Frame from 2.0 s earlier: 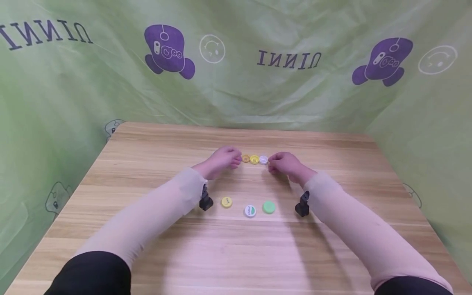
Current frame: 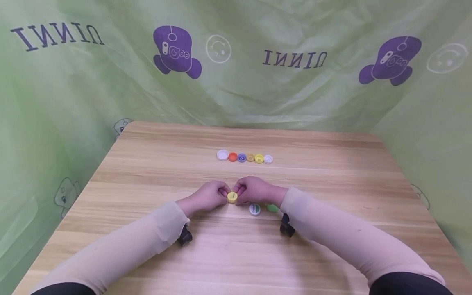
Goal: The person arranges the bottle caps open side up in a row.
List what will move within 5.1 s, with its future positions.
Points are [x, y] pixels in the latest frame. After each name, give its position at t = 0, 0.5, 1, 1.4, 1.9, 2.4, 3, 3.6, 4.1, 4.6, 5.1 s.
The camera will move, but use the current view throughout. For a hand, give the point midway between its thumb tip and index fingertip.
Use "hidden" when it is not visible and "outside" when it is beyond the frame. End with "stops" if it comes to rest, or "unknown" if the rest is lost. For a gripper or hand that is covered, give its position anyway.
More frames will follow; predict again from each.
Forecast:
yellow bottle cap: [232, 197] [235, 180] [240, 167] [244, 163] [250, 161] [255, 161] [265, 155] [276, 154] [281, 157] stops
left hand: [227, 200] [232, 182] [236, 168] [239, 159] [245, 156] [251, 155] [263, 148] [275, 146] [282, 148] [284, 149] [270, 145]
right hand: [236, 201] [238, 184] [244, 172] [248, 162] [254, 159] [260, 159] [270, 154] [282, 155] [285, 157] stops

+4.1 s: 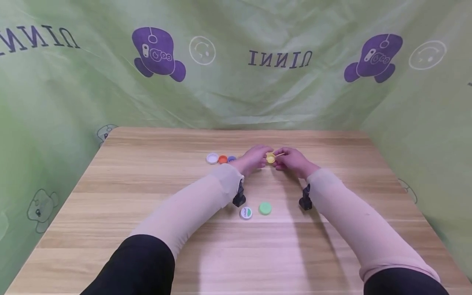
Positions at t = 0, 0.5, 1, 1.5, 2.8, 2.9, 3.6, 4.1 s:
white bottle cap with green print: [246, 212] [246, 212] [246, 212] [246, 212] [240, 201] [241, 198] [242, 185] [243, 172]
left hand: [271, 149] [274, 150] [259, 146] [246, 162] [236, 190] [236, 188] [238, 184] [242, 174]
right hand: [275, 158] [275, 159] [273, 159] [270, 167] [244, 203] [245, 202] [245, 189] [247, 175]

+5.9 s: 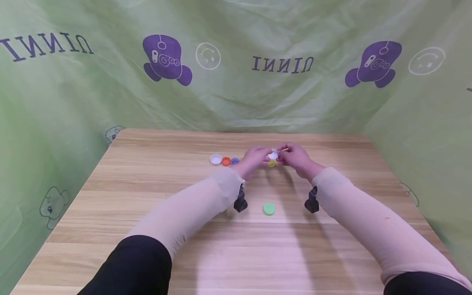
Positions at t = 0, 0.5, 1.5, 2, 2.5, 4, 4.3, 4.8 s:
white bottle cap with green print: [274, 155] [283, 155] [288, 164] [284, 163] [281, 163] stops
green bottle cap: [269, 209] [269, 209] [269, 209] [269, 209] [269, 209] [269, 205] [268, 201] [268, 183]
left hand: [272, 150] [285, 151] [291, 163] [268, 153] [266, 167] [269, 207] [267, 203] [266, 183]
right hand: [278, 153] [287, 153] [289, 163] [288, 162] [288, 161] [271, 211] [270, 206] [271, 183]

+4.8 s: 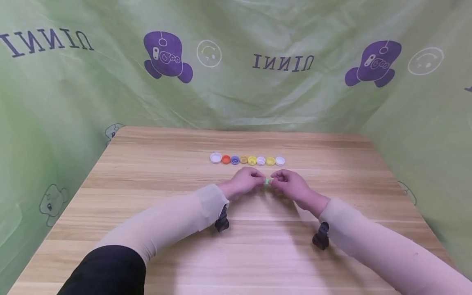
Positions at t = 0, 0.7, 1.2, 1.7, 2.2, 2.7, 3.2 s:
green bottle cap: [268, 181] [268, 172] [276, 165] [283, 159] [289, 155] [294, 159] [291, 162]
left hand: [266, 181] [265, 170] [275, 163] [283, 155] [288, 153] [294, 158] [290, 159]
right hand: [271, 182] [273, 175] [282, 161] [287, 157] [293, 154] [296, 157] [295, 161]

